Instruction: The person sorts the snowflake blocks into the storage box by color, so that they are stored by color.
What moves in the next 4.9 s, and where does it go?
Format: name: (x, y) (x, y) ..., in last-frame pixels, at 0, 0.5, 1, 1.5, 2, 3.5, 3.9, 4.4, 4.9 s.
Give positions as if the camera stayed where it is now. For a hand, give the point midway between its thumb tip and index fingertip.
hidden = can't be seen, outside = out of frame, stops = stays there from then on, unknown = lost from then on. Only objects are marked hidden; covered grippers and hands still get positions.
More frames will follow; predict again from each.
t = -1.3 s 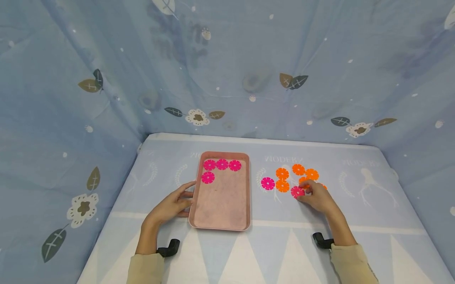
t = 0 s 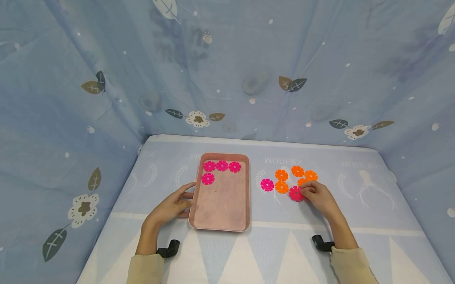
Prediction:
coral pink snowflake block: (296, 194) (273, 180) (245, 169) (224, 166) (223, 177) stops
right hand: (299, 189) (276, 176) (246, 163) (225, 162) (222, 172) (262, 165) (271, 169) (270, 178) (267, 184)

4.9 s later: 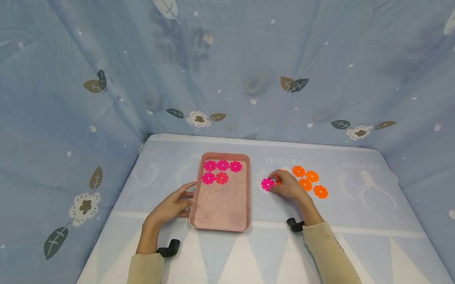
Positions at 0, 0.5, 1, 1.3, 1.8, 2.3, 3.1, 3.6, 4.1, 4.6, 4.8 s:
magenta snowflake block: (268, 185) (268, 184) (267, 184) (268, 183) (259, 170) (248, 166) (227, 167) (235, 179) stops
right hand: (268, 185) (268, 183) (270, 180) (270, 177) (261, 164) (248, 160) (229, 163) (233, 171) (238, 167) (249, 161) (257, 162)

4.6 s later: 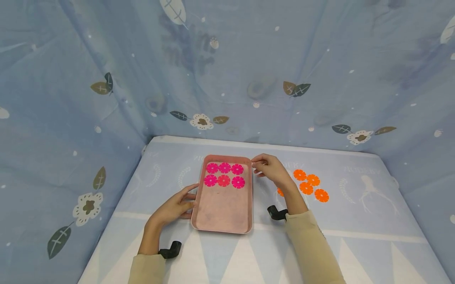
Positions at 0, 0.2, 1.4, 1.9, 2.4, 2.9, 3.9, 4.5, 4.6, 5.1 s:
orange snowflake block: (321, 196) (321, 196) (321, 196) (321, 196) (322, 194) (323, 194) (314, 193) (295, 191) (291, 191) (268, 186)
right hand: (251, 163) (260, 165) (313, 183) (325, 188) (322, 196) (325, 195) (318, 188) (298, 187) (293, 186) (268, 182)

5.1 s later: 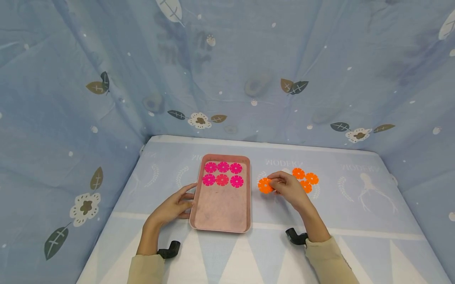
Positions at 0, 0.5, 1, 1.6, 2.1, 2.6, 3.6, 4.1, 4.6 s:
orange snowflake block: (266, 185) (235, 179) (210, 182) (207, 195) stops
right hand: (267, 181) (235, 174) (212, 178) (206, 190) (217, 182) (242, 175) (283, 179) (287, 182) (284, 187)

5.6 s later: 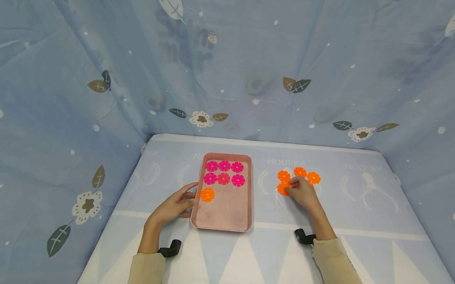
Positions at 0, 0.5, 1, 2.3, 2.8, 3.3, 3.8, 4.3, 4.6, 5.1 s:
orange snowflake block: (284, 189) (285, 189) (284, 190) (246, 177) (225, 175) (222, 185) (222, 193) stops
right hand: (287, 187) (287, 185) (285, 184) (246, 171) (226, 170) (220, 181) (219, 187) (224, 185) (228, 180) (245, 173)

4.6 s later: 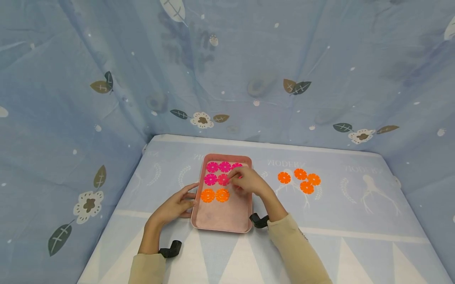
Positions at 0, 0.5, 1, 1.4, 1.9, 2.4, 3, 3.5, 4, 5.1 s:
orange snowflake block: (284, 177) (284, 177) (284, 177) (284, 177) (284, 177) (284, 177) (284, 177) (285, 178) (283, 177) (250, 173)
right hand: (228, 180) (245, 174) (263, 173) (276, 171) (284, 173) (284, 178) (287, 177) (288, 176) (286, 172) (253, 169)

